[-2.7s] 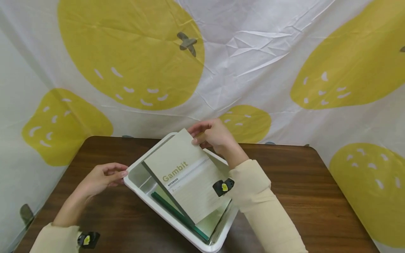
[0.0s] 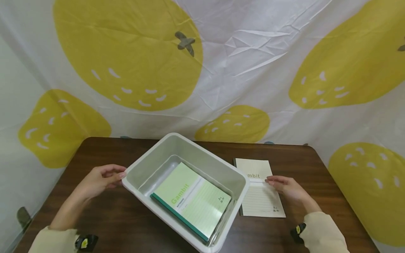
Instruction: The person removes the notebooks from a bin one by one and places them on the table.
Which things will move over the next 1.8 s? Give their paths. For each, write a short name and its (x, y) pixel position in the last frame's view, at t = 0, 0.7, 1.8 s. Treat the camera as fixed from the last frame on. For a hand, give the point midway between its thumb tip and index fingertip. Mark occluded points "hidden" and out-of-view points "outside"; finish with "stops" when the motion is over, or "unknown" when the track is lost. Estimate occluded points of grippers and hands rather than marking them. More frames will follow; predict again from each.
cream Gambit notebook with gray spine: (259, 187) (254, 179) (250, 172)
right hand: (267, 177) (257, 171) (257, 136)

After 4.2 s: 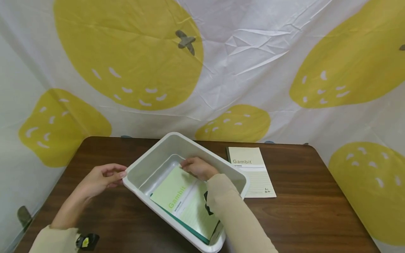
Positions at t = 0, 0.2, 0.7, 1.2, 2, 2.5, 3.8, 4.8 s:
green Gambit notebook with teal spine: (188, 202) (187, 203) (186, 200) (187, 195) (187, 171) (198, 148) (282, 164) (258, 187)
right hand: (185, 166) (186, 166) (184, 163) (184, 156) (189, 135) (205, 109) (295, 131) (269, 158)

